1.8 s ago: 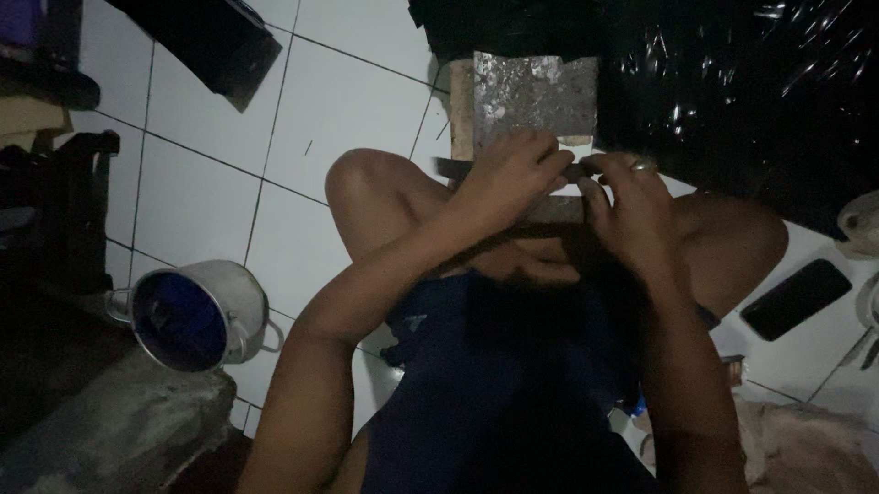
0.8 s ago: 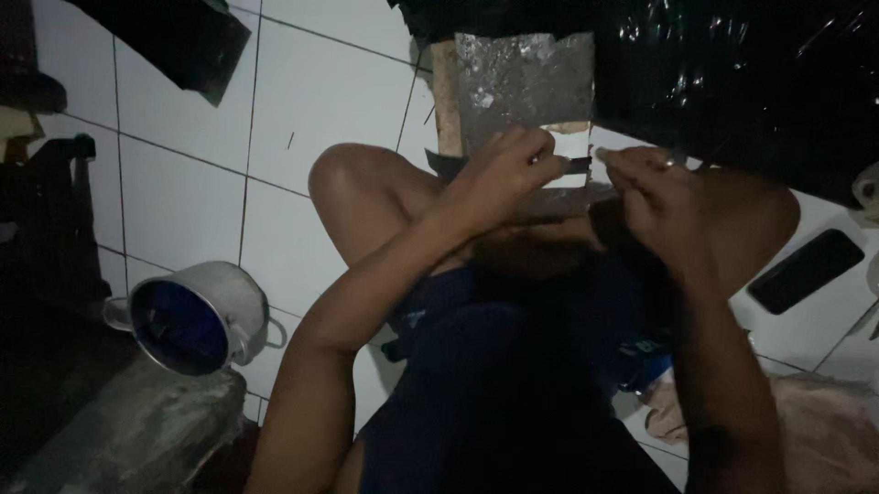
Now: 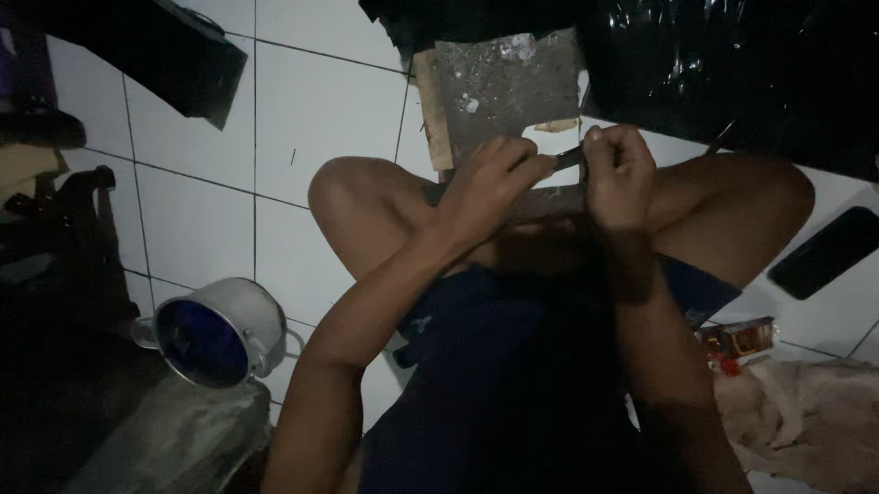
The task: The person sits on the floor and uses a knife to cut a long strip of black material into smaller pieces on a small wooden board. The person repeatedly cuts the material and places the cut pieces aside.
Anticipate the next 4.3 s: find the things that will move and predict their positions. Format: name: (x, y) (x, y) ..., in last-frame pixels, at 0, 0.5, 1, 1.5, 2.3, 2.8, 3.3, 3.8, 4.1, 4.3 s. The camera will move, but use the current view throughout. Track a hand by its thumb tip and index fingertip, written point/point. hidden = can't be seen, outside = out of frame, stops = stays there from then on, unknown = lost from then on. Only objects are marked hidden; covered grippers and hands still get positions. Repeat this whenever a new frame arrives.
black plastic strip: (508, 177) (552, 168) (571, 160) (588, 148) (591, 157) (599, 231) (468, 159) stops
left hand: (537, 180)/(551, 164) (543, 176)/(557, 164) (541, 191)/(563, 162) (543, 175)/(561, 162) (546, 186)/(567, 165) (593, 171)/(623, 164) (487, 177)/(508, 149) (530, 174)/(533, 152) (530, 178)/(534, 163) (520, 183)/(535, 168)
right hand: (595, 135)/(589, 147) (610, 122)/(606, 140) (624, 115)/(621, 127) (634, 112)/(625, 118) (720, 112)/(713, 113) (546, 303)/(550, 279) (574, 180)/(577, 151) (553, 170)/(551, 151) (567, 174)/(552, 157) (581, 178)/(556, 160)

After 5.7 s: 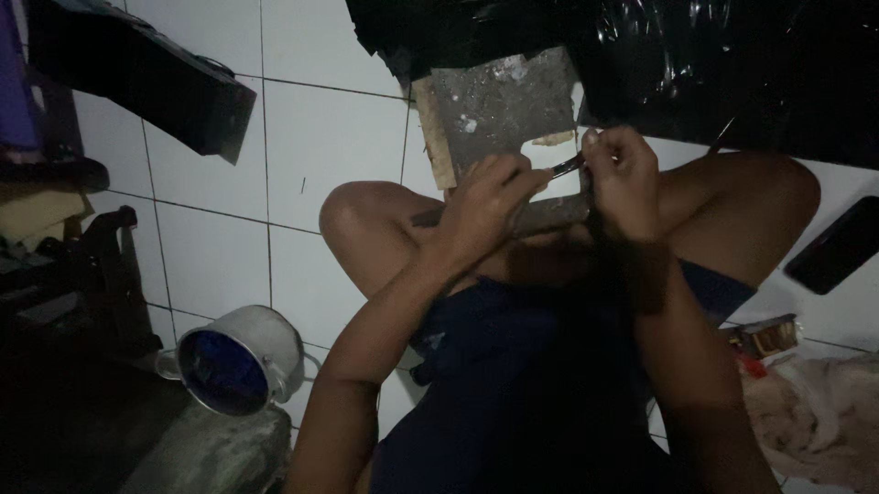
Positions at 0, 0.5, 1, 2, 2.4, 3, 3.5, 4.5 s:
black plastic strip: (505, 191) (537, 181) (567, 172) (586, 153) (605, 148) outside hidden hidden
left hand: (533, 188)/(550, 175) (538, 188)/(553, 175) (542, 188)/(555, 177) (551, 191)/(567, 174) (552, 196)/(571, 172) (555, 185)/(574, 159) (551, 127)/(560, 93) (546, 84)/(546, 68)
right hand: (589, 136)/(586, 151) (599, 125)/(599, 141) (608, 117)/(608, 132) (613, 120)/(610, 137) (641, 121)/(639, 135) outside (665, 133)/(664, 126) (649, 156)/(650, 146)

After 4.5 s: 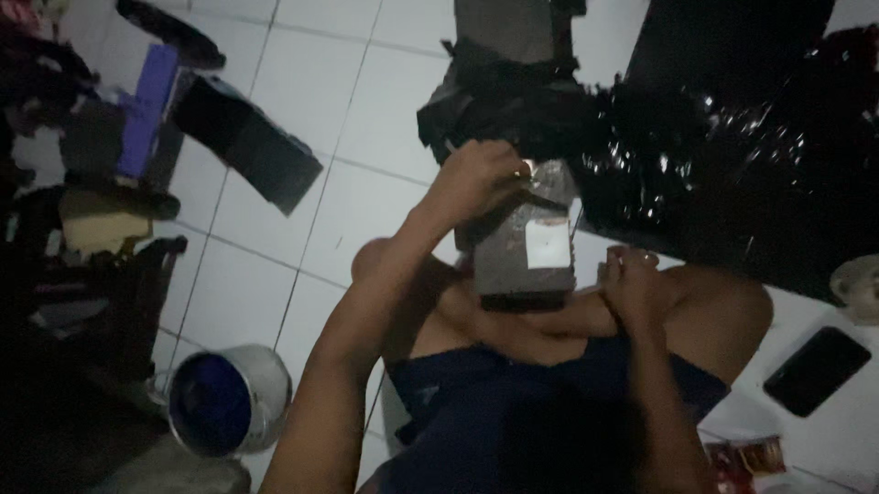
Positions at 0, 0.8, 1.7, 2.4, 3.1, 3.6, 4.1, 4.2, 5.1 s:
black plastic strip: (505, 185) (487, 254) (496, 257) (517, 256) (554, 258) (566, 257) (574, 250) (576, 251) (608, 292)
left hand: (522, 183)/(522, 172) (526, 268)/(527, 247) (528, 266)/(537, 259) (534, 258)/(548, 246) (533, 261)/(547, 254) (533, 265)/(547, 254) (542, 266)/(554, 252) (544, 268)/(555, 253) (572, 257)/(589, 259)
right hand: (611, 259)/(613, 252) (550, 259)/(546, 242) (577, 282)/(554, 253) (576, 233)/(577, 243) (594, 229)/(595, 241) (599, 233)/(601, 242) (605, 236)/(599, 244) (608, 239)/(602, 247) (601, 323)/(615, 314)

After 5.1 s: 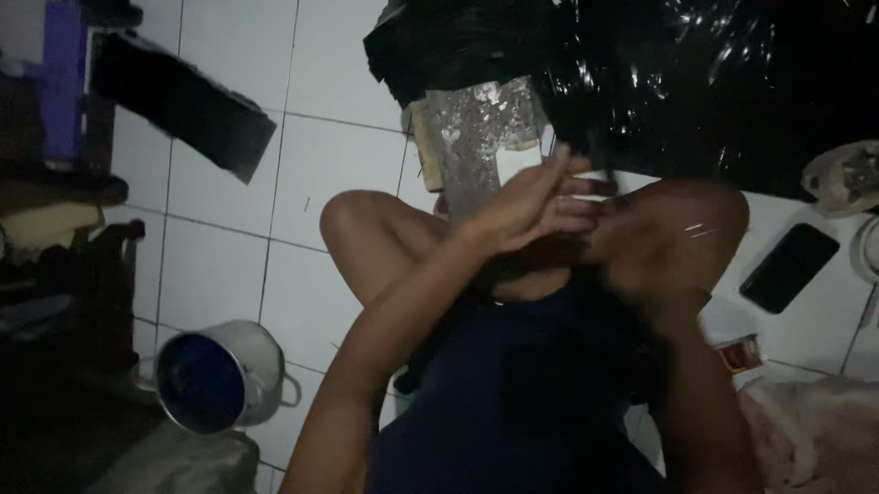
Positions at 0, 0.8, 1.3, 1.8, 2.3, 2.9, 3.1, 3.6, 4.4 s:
black plastic strip: (608, 192) (469, 179) (462, 187) (462, 186) (478, 192) (491, 200) (496, 201) (526, 190) (556, 181)
left hand: (566, 161)/(582, 162) (487, 195)/(502, 160) (521, 190)/(524, 174) (519, 194)/(528, 180) (529, 186)/(537, 172) (517, 190)/(534, 178) (518, 191)/(536, 177) (524, 190)/(539, 176) (529, 191)/(541, 178)
right hand: (607, 224)/(620, 212) (541, 180)/(537, 163) (538, 183)/(538, 170) (557, 186)/(539, 176) (564, 161)/(566, 163) (568, 149)/(567, 165) (570, 149)/(570, 164) (571, 144)/(570, 158) (585, 145)/(587, 153)

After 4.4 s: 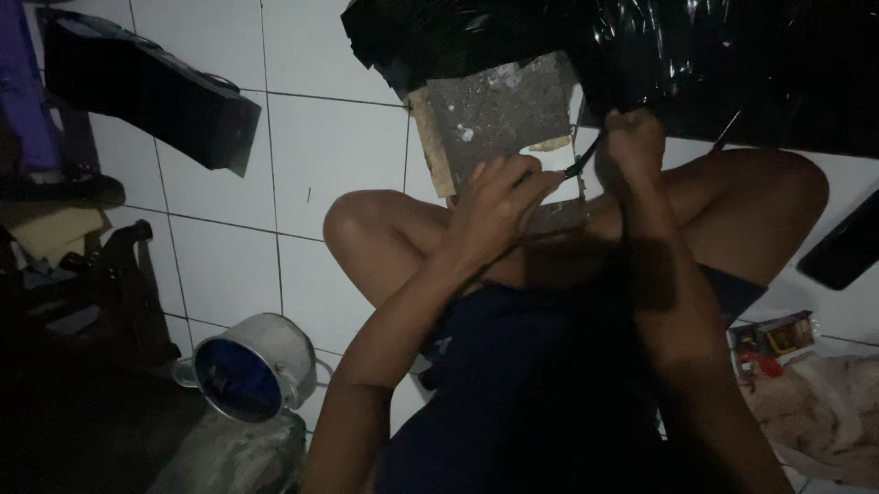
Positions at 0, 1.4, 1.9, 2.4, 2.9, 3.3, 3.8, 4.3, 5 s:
black plastic strip: hidden hidden hidden outside (558, 183) (518, 179) (499, 187) (505, 185) (531, 182)
left hand: (548, 189)/(562, 175) (555, 196)/(572, 167) (513, 39)/(512, 5) outside (522, 172)/(528, 162) (511, 178)/(508, 158) (553, 182)/(555, 166) (556, 185)/(557, 175) (561, 183)/(563, 171)
right hand: (615, 113)/(617, 121) outside (694, 95)/(711, 81) (675, 172)/(676, 165) (619, 165)/(625, 135) (580, 170)/(581, 155) (583, 173)/(572, 161) (617, 176)/(586, 162) (602, 133)/(600, 145)

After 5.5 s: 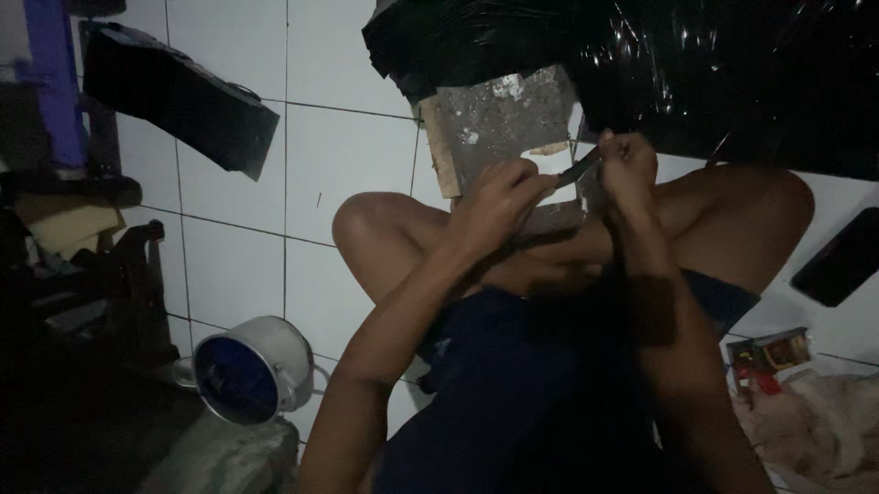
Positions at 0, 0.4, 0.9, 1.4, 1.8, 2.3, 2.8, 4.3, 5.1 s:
black plastic strip: (563, 177) (577, 173) (596, 163) (618, 226) (487, 177) (470, 191) (468, 192) (505, 200) (555, 181)
left hand: (544, 194)/(552, 180) (543, 193)/(557, 181) (542, 198)/(571, 180) (584, 186)/(599, 180) (511, 188)/(529, 154) (517, 200)/(519, 169) (534, 195)/(539, 181) (528, 196)/(541, 186) (535, 196)/(546, 185)
right hand: (605, 133)/(606, 145) (610, 141)/(611, 150) (646, 132)/(645, 143) (678, 238)/(774, 203) (567, 246)/(571, 222) (554, 189)/(550, 171) (560, 192)/(558, 178) (582, 148)/(582, 162) (598, 135)/(600, 149)

